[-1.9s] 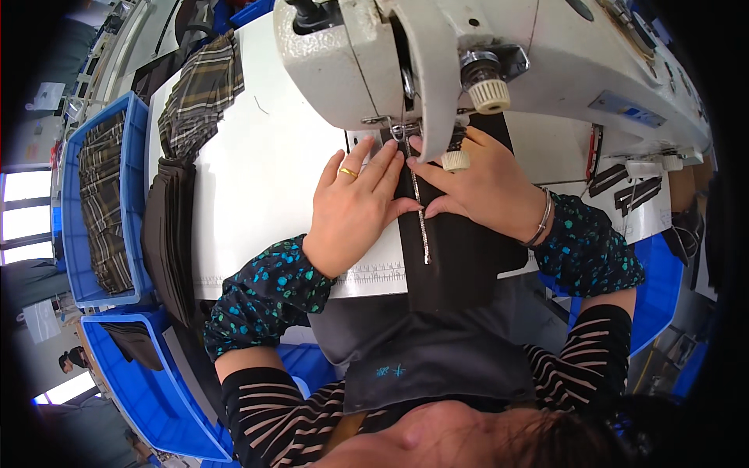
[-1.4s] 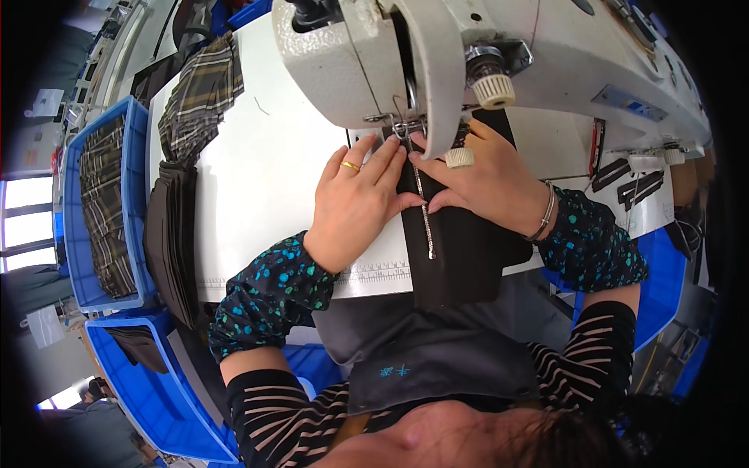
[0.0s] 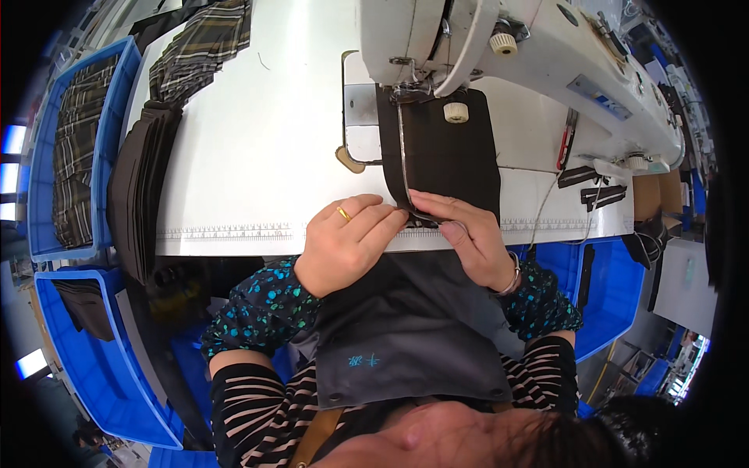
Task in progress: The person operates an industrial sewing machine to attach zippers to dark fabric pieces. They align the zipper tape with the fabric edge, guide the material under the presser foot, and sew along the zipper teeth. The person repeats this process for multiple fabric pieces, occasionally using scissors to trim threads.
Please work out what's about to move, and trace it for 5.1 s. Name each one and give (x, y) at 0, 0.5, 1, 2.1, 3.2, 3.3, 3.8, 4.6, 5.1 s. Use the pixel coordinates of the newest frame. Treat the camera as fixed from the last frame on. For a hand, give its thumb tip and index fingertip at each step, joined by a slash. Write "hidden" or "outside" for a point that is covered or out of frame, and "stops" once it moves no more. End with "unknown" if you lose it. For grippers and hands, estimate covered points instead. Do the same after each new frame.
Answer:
dark fabric piece with zipper: (445, 166) (437, 168) (454, 175) (438, 174) (425, 128) (424, 122) (425, 119) (425, 109) (416, 105)
left hand: (390, 228)/(399, 214) (386, 243)/(391, 232) (398, 244)/(393, 241) (362, 242)/(366, 227) (385, 184)/(387, 126) (386, 178)/(386, 120) (388, 174)/(387, 119) (390, 158)/(390, 124) (394, 149)/(391, 122)
right hand: (440, 224)/(418, 200) (458, 227)/(451, 182) (490, 235)/(476, 220) (417, 253)/(403, 222) (403, 203)/(407, 142) (403, 195)/(407, 137) (404, 192)/(408, 138) (405, 178)/(408, 136) (408, 170)/(407, 126)

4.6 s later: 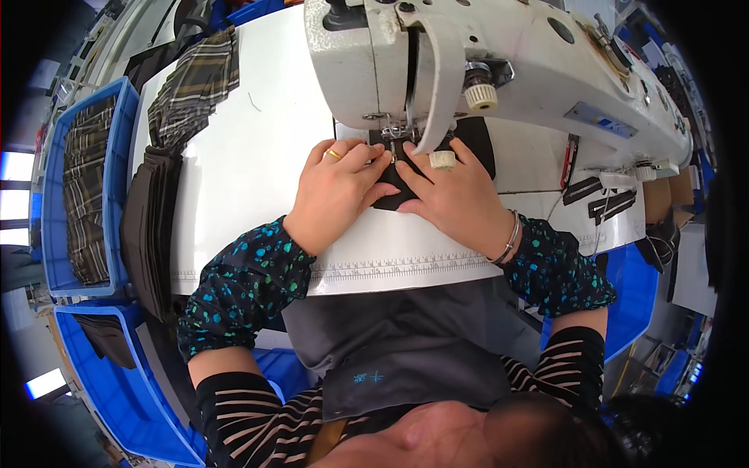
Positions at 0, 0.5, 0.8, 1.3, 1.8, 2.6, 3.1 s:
dark fabric piece with zipper: (419, 138) (410, 134) (413, 145) (410, 135) (412, 133) (418, 156) (441, 196)
left hand: (388, 192)/(385, 157) (391, 183)/(385, 155) (394, 194)/(388, 164) (389, 190)/(388, 162) (389, 178)/(384, 153) (384, 174)/(381, 150) (389, 194)/(382, 155)
right hand: (404, 211)/(404, 168) (407, 202)/(402, 158) (413, 186)/(409, 163) (411, 186)/(403, 156) (413, 173)/(403, 146) (433, 154)/(435, 136) (409, 194)/(407, 163)

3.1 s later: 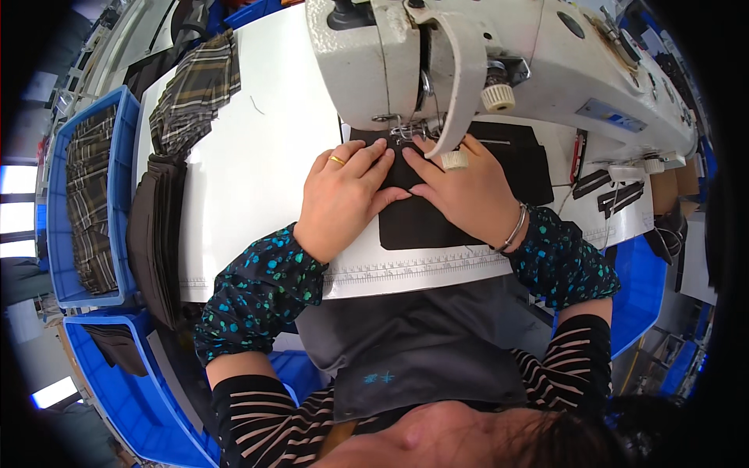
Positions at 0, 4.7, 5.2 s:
dark fabric piece with zipper: (451, 193) (448, 177) (450, 175)
left hand: (398, 193)/(388, 154) (374, 183)/(372, 147) (377, 184)/(372, 147)

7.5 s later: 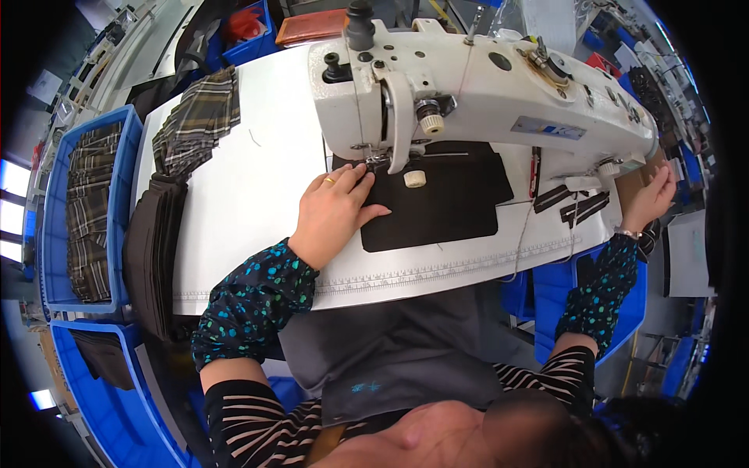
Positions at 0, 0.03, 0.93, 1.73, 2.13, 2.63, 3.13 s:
dark fabric piece with zipper: (431, 197) (431, 195) (417, 275) (411, 277) (400, 285) (401, 293) (404, 306)
red thread snips: (535, 172) (535, 172) (535, 172) (526, 189) (382, 225) (375, 221) (415, 211)
left hand: (383, 210)/(371, 175) (384, 210)/(372, 174) (370, 303)/(362, 262) (377, 273)/(345, 230) (358, 258)/(353, 250) (354, 264)/(352, 259) (355, 279)/(354, 273)
right hand: (653, 164)/(652, 158) (659, 166)/(659, 159) (666, 125)/(664, 119) (527, 188)/(537, 207) (403, 222)/(409, 218) (390, 223)/(397, 216) (414, 222)/(421, 206)

